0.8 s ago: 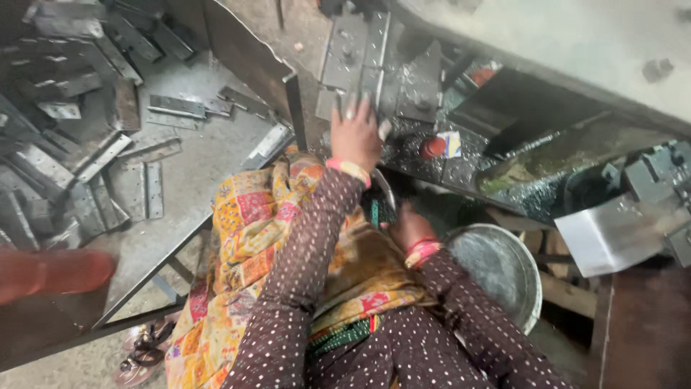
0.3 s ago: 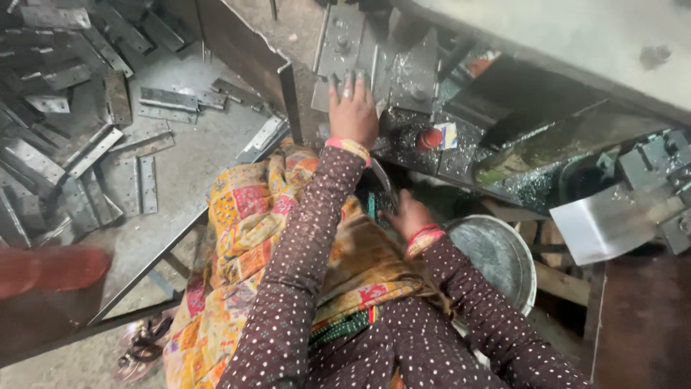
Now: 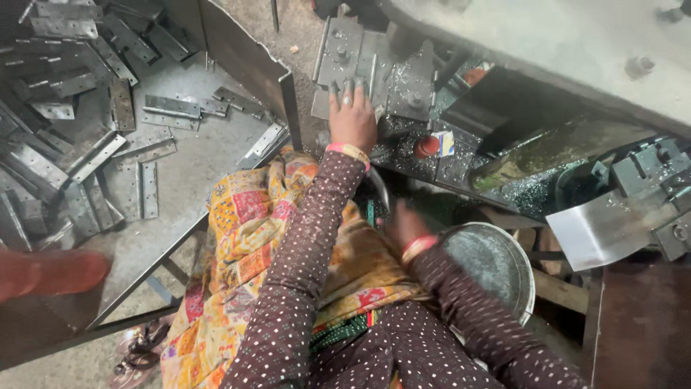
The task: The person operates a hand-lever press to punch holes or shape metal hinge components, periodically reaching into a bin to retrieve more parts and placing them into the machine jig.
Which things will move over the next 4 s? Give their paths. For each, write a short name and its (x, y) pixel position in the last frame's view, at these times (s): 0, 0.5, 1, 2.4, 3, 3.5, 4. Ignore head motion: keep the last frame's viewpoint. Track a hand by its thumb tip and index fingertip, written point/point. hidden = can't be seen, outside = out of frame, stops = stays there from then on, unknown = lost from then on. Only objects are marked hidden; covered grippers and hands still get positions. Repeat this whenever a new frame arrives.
metal hinge leaf: (369, 75) (372, 62) (372, 51) (367, 97) (372, 94) (368, 84) (368, 71)
left hand: (367, 110)/(363, 95) (371, 100)/(369, 90) (369, 88)/(369, 82) (369, 130)/(351, 110) (369, 129)/(367, 116) (370, 120)/(367, 103) (373, 112)/(369, 100)

